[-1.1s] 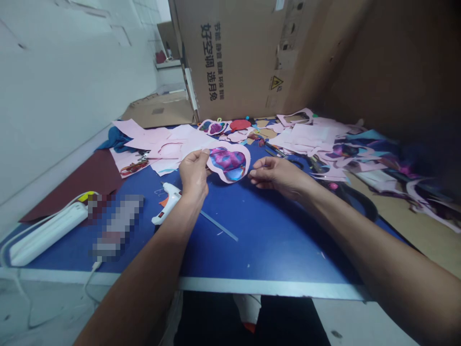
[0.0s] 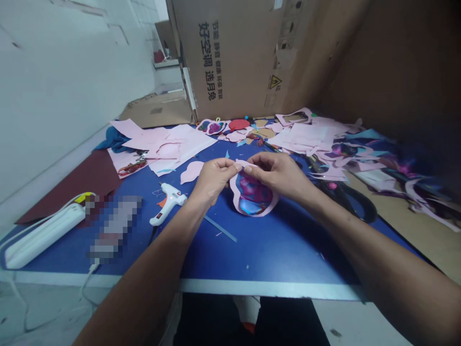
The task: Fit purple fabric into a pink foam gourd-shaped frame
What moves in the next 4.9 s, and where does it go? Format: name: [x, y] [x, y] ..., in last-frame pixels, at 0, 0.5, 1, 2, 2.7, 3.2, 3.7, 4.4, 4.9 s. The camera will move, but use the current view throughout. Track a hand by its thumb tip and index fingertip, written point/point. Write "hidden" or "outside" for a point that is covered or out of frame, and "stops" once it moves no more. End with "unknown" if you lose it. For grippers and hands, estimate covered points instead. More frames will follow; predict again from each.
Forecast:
pink foam gourd frame with purple fabric: [251, 189] [254, 195] [255, 196] [256, 196] [258, 195] [258, 195] [257, 197] stops
left hand: [247, 165]/[239, 170] [252, 167]/[241, 175] [253, 168]/[241, 176] [255, 168]/[241, 176] [251, 169]/[243, 174] [245, 172]/[243, 174] [251, 170]/[243, 177] [258, 177]/[246, 179] [260, 177]/[244, 182]

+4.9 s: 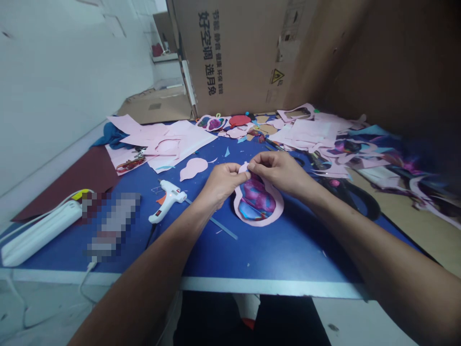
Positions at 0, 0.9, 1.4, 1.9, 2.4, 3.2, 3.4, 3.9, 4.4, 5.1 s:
pink foam gourd frame with purple fabric: [257, 197] [256, 197] [256, 201] [255, 192] [267, 172] [269, 170] [269, 171] stops
left hand: [262, 174]/[245, 179] [257, 169]/[245, 176] [255, 174]/[247, 178] [258, 183]/[254, 180] [248, 171]/[242, 171] [254, 175]/[244, 182] [253, 176]/[244, 175] [258, 183]/[254, 181] [262, 185]/[257, 181] [260, 188]/[255, 179]
right hand: [247, 167]/[250, 173] [247, 168]/[251, 173] [244, 169]/[253, 175] [249, 162]/[255, 168] [270, 143]/[277, 151] [273, 141]/[278, 150] [272, 142]/[278, 150] [268, 142]/[275, 151] stops

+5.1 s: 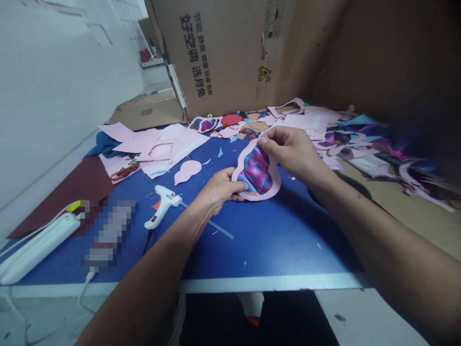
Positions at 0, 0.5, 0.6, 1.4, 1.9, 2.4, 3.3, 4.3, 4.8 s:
pink foam gourd frame with purple fabric: [257, 171] [250, 179] [250, 183] [246, 192] [246, 194] [247, 192] [256, 177] [253, 179] [253, 180]
left hand: [252, 186]/[247, 177] [255, 170]/[248, 172] [256, 173]/[248, 177] [256, 180]/[247, 177] [255, 182]/[248, 180] [255, 183]/[249, 180] [255, 173]/[246, 183] [251, 171]/[243, 180] [249, 170]/[241, 180]
right hand: [254, 140]/[263, 149] [246, 149]/[254, 155] [245, 151]/[251, 157] [238, 162]/[242, 167] [239, 162]/[242, 168] [238, 161]/[242, 167] [249, 146]/[259, 153] [248, 149]/[256, 156] [249, 151]/[255, 156]

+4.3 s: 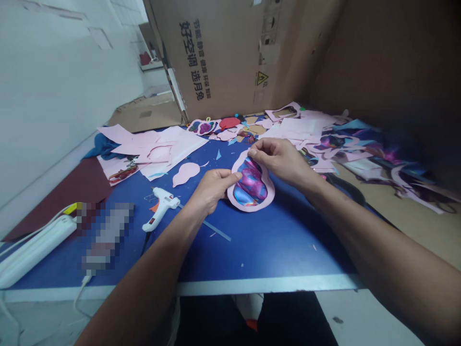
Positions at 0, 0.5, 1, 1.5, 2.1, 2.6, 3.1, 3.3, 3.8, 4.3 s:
pink foam gourd frame with purple fabric: [251, 182] [251, 182] [250, 182] [249, 185] [249, 186] [251, 183] [252, 179] [254, 176] [257, 169] [256, 171]
left hand: [248, 173]/[240, 183] [247, 173]/[239, 183] [248, 173]/[239, 182] [245, 169]/[239, 178] [246, 171]/[238, 180] [251, 177]/[241, 187] [251, 178]/[246, 188] [249, 174]/[248, 185] [242, 179]/[245, 185] [241, 183]/[239, 188]
right hand: [246, 152]/[253, 159] [246, 154]/[253, 159] [245, 153]/[252, 159] [243, 155]/[251, 161] [243, 156]/[251, 162] [246, 154]/[254, 160] [247, 150]/[256, 157] [251, 146]/[259, 154] [257, 140]/[266, 149] [256, 141]/[265, 149]

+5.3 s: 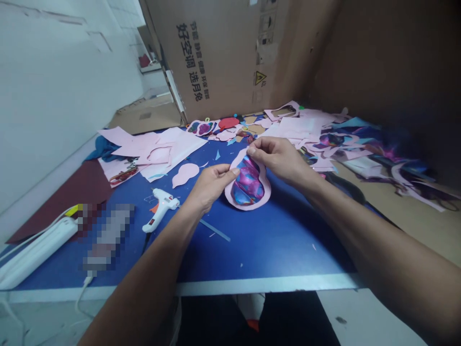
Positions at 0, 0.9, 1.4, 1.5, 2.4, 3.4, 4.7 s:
pink foam gourd frame with purple fabric: [248, 181] [243, 195] [235, 184] [231, 180] [231, 179] [236, 182] [237, 182]
left hand: [246, 171]/[244, 172] [234, 168]/[230, 173] [225, 160]/[219, 167] [219, 157]/[213, 165] [216, 157]/[211, 163] [222, 160]/[218, 165] [224, 160]/[219, 166]
right hand: [243, 152]/[252, 158] [231, 169]/[241, 175] [232, 175]/[240, 177] [233, 178]/[241, 177] [234, 171]/[244, 176] [233, 174]/[243, 178] [232, 183]/[241, 181]

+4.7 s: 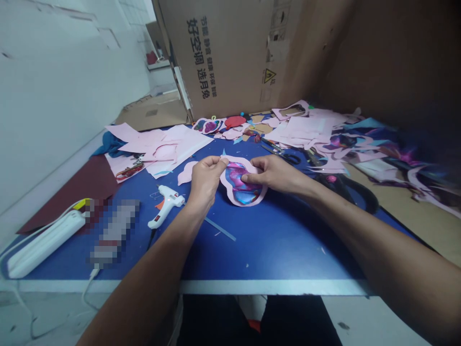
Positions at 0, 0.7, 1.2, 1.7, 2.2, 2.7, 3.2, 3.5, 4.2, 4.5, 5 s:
left hand: [231, 158]/[225, 164] [232, 157]/[226, 164] [231, 159]/[226, 165] [227, 157]/[224, 164] [227, 157]/[223, 164] [222, 155]/[218, 163] [221, 153]/[216, 162] [220, 154]/[216, 162] [239, 162]/[233, 165] [239, 169]/[237, 165] [239, 167]/[234, 165]
right hand: [239, 181]/[247, 180] [240, 178]/[252, 179] [239, 180]/[250, 180] [238, 185]/[246, 179] [241, 183]/[244, 173] [240, 183]/[241, 168] [240, 169]/[250, 172] [240, 168]/[249, 172] [240, 173]/[247, 169] [240, 171]/[246, 167] [240, 172]/[245, 165]

